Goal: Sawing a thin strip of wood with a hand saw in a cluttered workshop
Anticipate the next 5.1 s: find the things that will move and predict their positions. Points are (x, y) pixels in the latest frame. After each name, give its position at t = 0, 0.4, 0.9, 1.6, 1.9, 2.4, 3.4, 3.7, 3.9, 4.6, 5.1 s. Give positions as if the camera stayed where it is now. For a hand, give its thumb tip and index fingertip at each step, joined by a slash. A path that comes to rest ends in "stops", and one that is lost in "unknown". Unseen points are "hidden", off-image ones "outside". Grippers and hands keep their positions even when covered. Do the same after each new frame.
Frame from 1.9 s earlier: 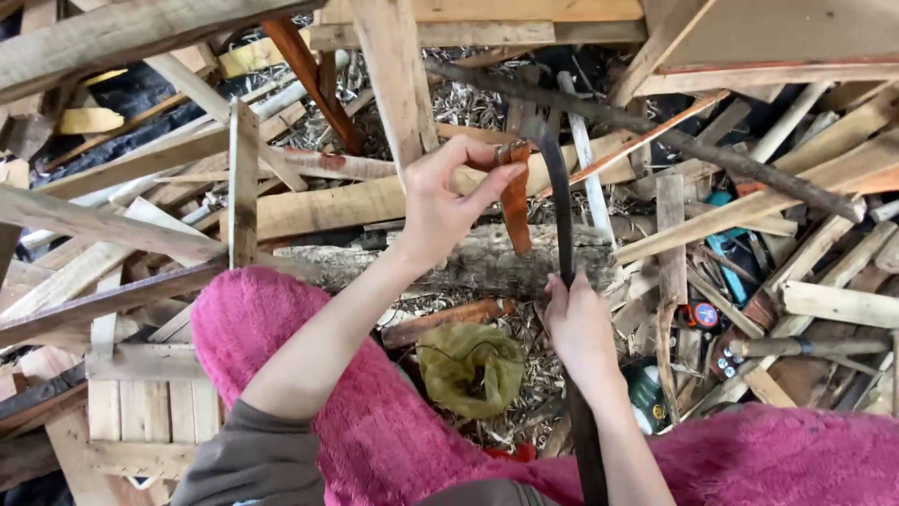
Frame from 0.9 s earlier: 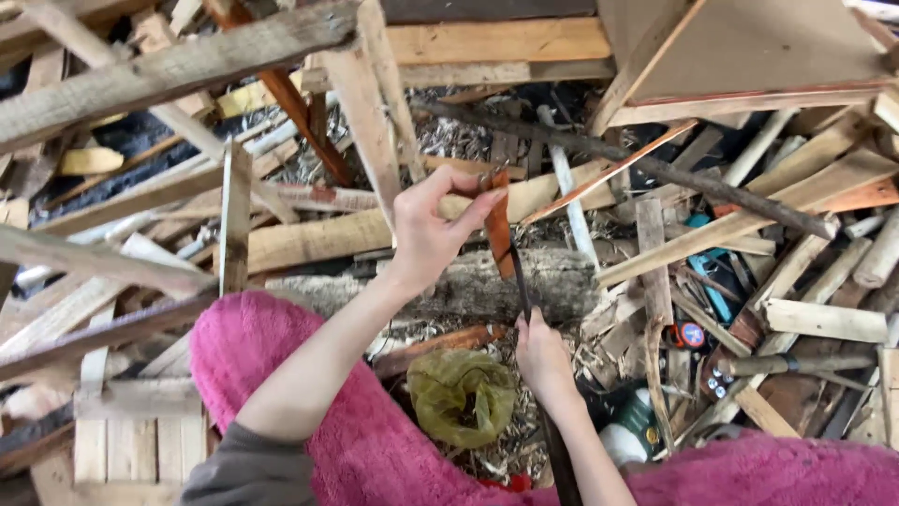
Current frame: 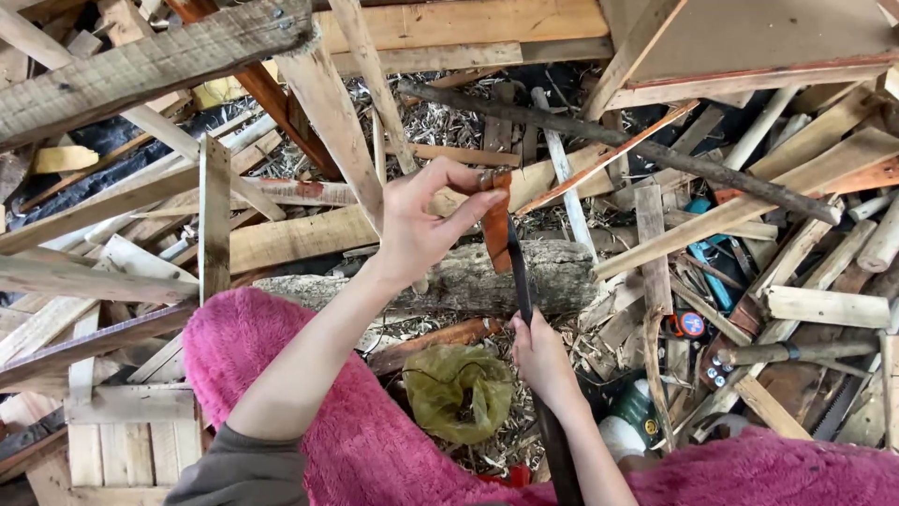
thin orange-painted wood strip: (496, 225) (504, 230) (494, 239) (485, 230) (473, 236) (481, 227) (488, 220) (493, 221) (500, 217) (497, 225) (482, 221)
long-handled hooked machete: (538, 368) (577, 341) (536, 364) (551, 345) (533, 366) (533, 362) (537, 360) (534, 361) (554, 322) (545, 342) (554, 328)
left hand: (497, 194)/(483, 187) (513, 215)/(505, 195) (500, 218)/(484, 208) (485, 202)/(465, 197) (479, 206)/(462, 199) (488, 202)/(471, 193) (492, 186)/(474, 182) (497, 186)/(482, 181) (511, 191)/(489, 185) (498, 198)/(487, 190) (476, 192)/(460, 187)
right hand: (521, 322)/(511, 331) (555, 334)/(556, 319) (521, 320)/(510, 329) (529, 296)/(539, 301) (514, 315)/(519, 326) (520, 311)/(527, 320) (519, 308)/(514, 314) (519, 302)/(514, 309) (533, 288)/(541, 291) (522, 288)/(523, 299) (524, 278)/(530, 292)

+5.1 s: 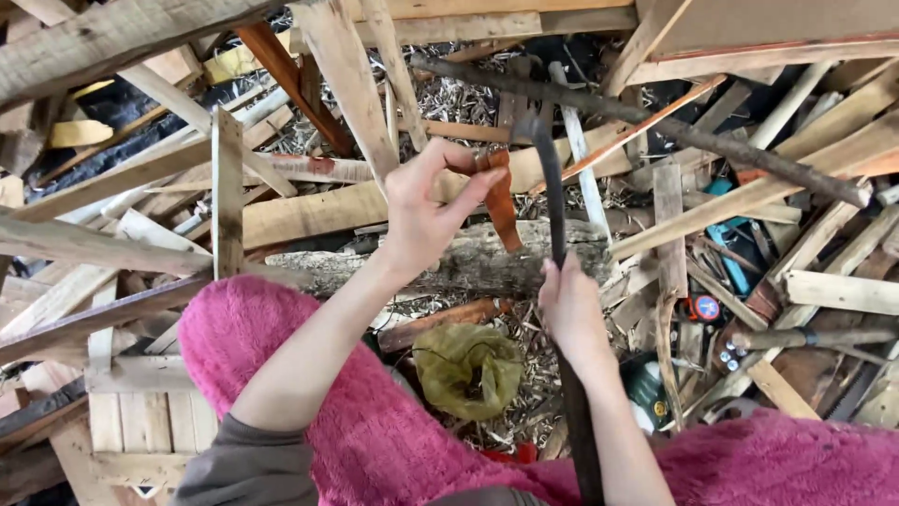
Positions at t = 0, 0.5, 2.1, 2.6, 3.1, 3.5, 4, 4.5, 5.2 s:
thin orange-painted wood strip: (500, 204) (504, 212) (499, 188) (557, 277) (558, 315) (559, 323) (582, 327) (687, 270) (720, 252)
long-handled hooked machete: (566, 316) (547, 347) (548, 356) (571, 376) stops
left hand: (495, 174)/(479, 169) (510, 175)/(493, 169) (447, 139)/(433, 133) (445, 145)/(436, 163) (450, 156)/(445, 172) (451, 166)/(449, 180) (479, 188)/(486, 205) (566, 353)/(580, 353) (546, 388)/(578, 355)
right hand: (537, 266)/(542, 281) (529, 284)/(526, 295) (525, 290)/(522, 308) (590, 279)/(579, 238) (587, 289)/(549, 270) (584, 284)/(548, 271) (583, 272)/(553, 262) (680, 243)/(727, 246) (679, 244)/(751, 246)

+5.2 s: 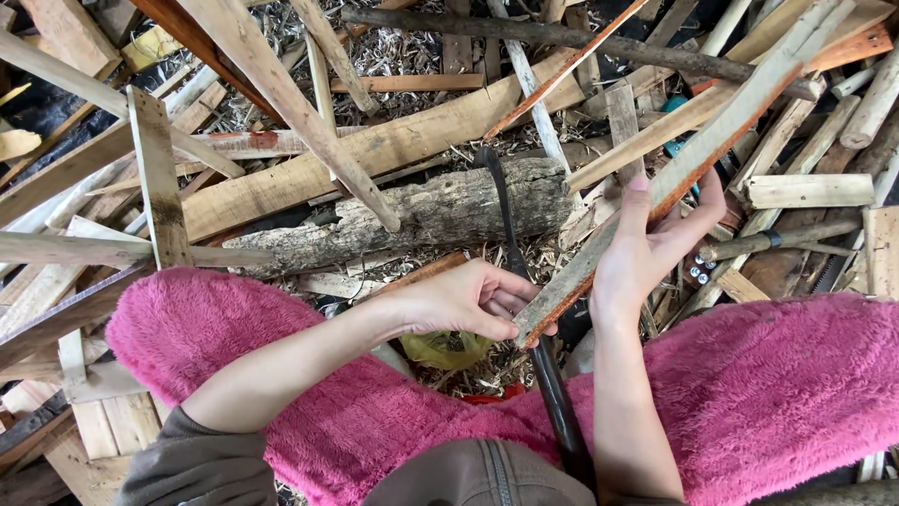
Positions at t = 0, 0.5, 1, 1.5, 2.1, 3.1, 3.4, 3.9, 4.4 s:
thin orange-painted wood strip: (674, 177) (680, 159) (592, 186) (467, 216) (432, 221) (428, 237) (428, 231) (448, 244) (449, 234)
long-handled hooked machete: (534, 330) (534, 330) (534, 330) (522, 302) (559, 288) (540, 300) (541, 271) (534, 294) (548, 254)
left hand: (515, 340)/(546, 302) (497, 314)/(502, 300) (454, 268)/(458, 269) (382, 267)/(392, 282) (348, 266)/(344, 251) (356, 265)/(358, 266) (357, 260)/(355, 261) (372, 281)/(360, 263) (375, 266)/(364, 250)
right hand: (634, 175)/(706, 167) (594, 200)/(649, 177) (574, 220)/(563, 224) (506, 294)/(510, 277) (548, 284)/(556, 276) (525, 276)/(537, 276) (525, 261)/(541, 264) (521, 273)/(535, 272) (539, 255)/(558, 248)

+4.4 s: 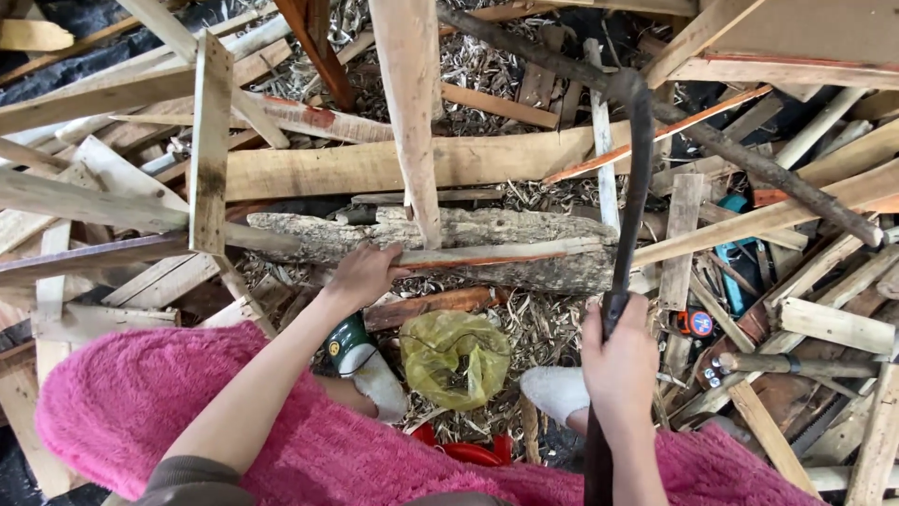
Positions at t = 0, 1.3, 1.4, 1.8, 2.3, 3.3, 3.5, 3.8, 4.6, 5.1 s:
thin orange-painted wood strip: (492, 254) (486, 243) (490, 242) (493, 237) (498, 239) (492, 242) (487, 244) (489, 248) (487, 251) (471, 259)
long-handled hooked machete: (614, 316) (568, 365) (588, 374) (578, 357) (560, 342) (586, 343) (595, 329) (648, 367) (707, 345) (582, 372)
left hand: (410, 268)/(400, 247) (379, 265)/(396, 253) (387, 260)/(393, 256) (402, 263)/(403, 254) (438, 254)/(420, 279) (415, 267)/(412, 264) (409, 276)/(409, 265) (412, 261)/(415, 266) (404, 269)/(404, 284) (414, 277)/(412, 271)
right hand: (590, 307)/(609, 305) (553, 422)/(593, 354) (567, 423)/(615, 355) (566, 410)/(601, 348) (553, 399)/(583, 343) (589, 399)/(604, 346) (590, 390)/(616, 337) (615, 399)/(655, 356) (650, 385)/(690, 373) (577, 407)/(584, 397)

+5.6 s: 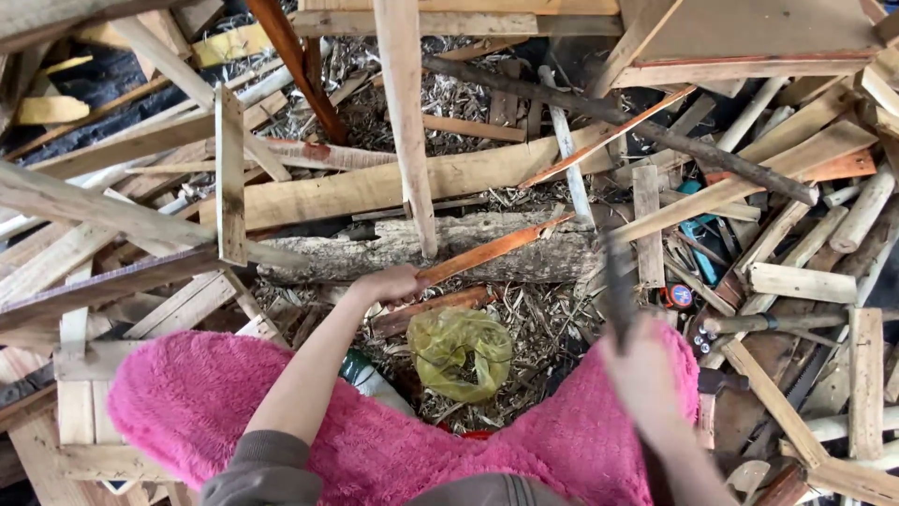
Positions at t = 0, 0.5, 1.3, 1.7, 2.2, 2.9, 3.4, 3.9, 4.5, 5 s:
thin orange-painted wood strip: (475, 257) (476, 249) (468, 244) (471, 246) (471, 240) (468, 255) (473, 251) (469, 253) (468, 240) (467, 248)
long-handled hooked machete: (620, 302) (588, 330) (581, 320) (604, 285) (573, 318) (564, 331) (624, 260) (569, 313) (566, 303) (574, 303)
left hand: (427, 280)/(414, 295) (436, 275)/(421, 273) (427, 262)/(417, 262) (423, 264)/(415, 267) (423, 264)/(422, 268) (424, 269)/(420, 274) (426, 269)/(421, 283) (424, 263)/(416, 289) (424, 260)/(411, 286) (431, 269)/(430, 274)
right hand: (611, 338)/(631, 330) (583, 358)/(588, 358) (581, 354)/(596, 344) (595, 330)/(607, 325) (567, 345)/(577, 345) (558, 349)/(565, 353) (602, 307)/(624, 299) (561, 343)/(572, 342) (561, 342)/(578, 334) (571, 343)/(590, 294)

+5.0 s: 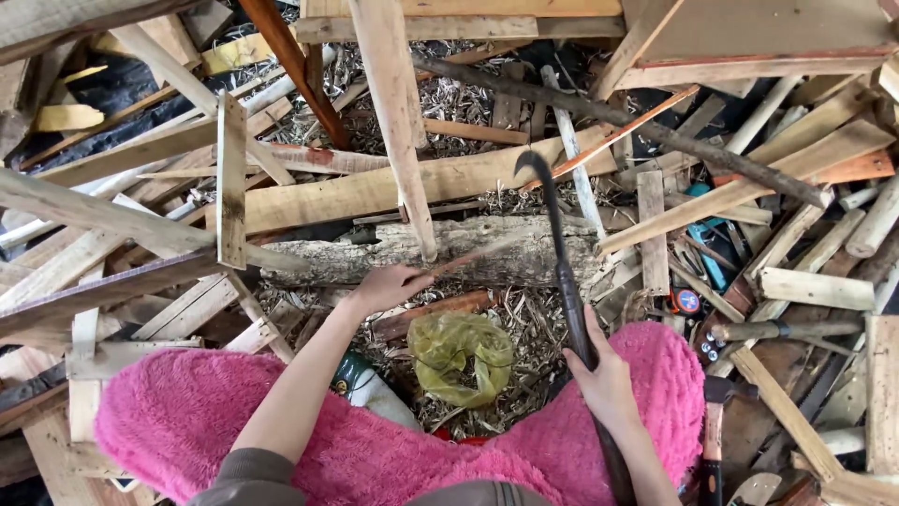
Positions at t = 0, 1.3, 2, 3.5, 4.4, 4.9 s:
long-handled hooked machete: (575, 316) (568, 328) (553, 331) (563, 328) (583, 309) (573, 317)
left hand: (430, 279)/(429, 284) (428, 275)/(400, 292) (427, 272)/(419, 290) (427, 269)/(422, 275) (439, 269)/(430, 271) (436, 267)/(425, 277)
right hand: (571, 357)/(590, 307) (570, 365)/(577, 331) (555, 364)/(564, 327) (564, 354)/(570, 321) (584, 352)/(598, 314) (577, 355)/(584, 328)

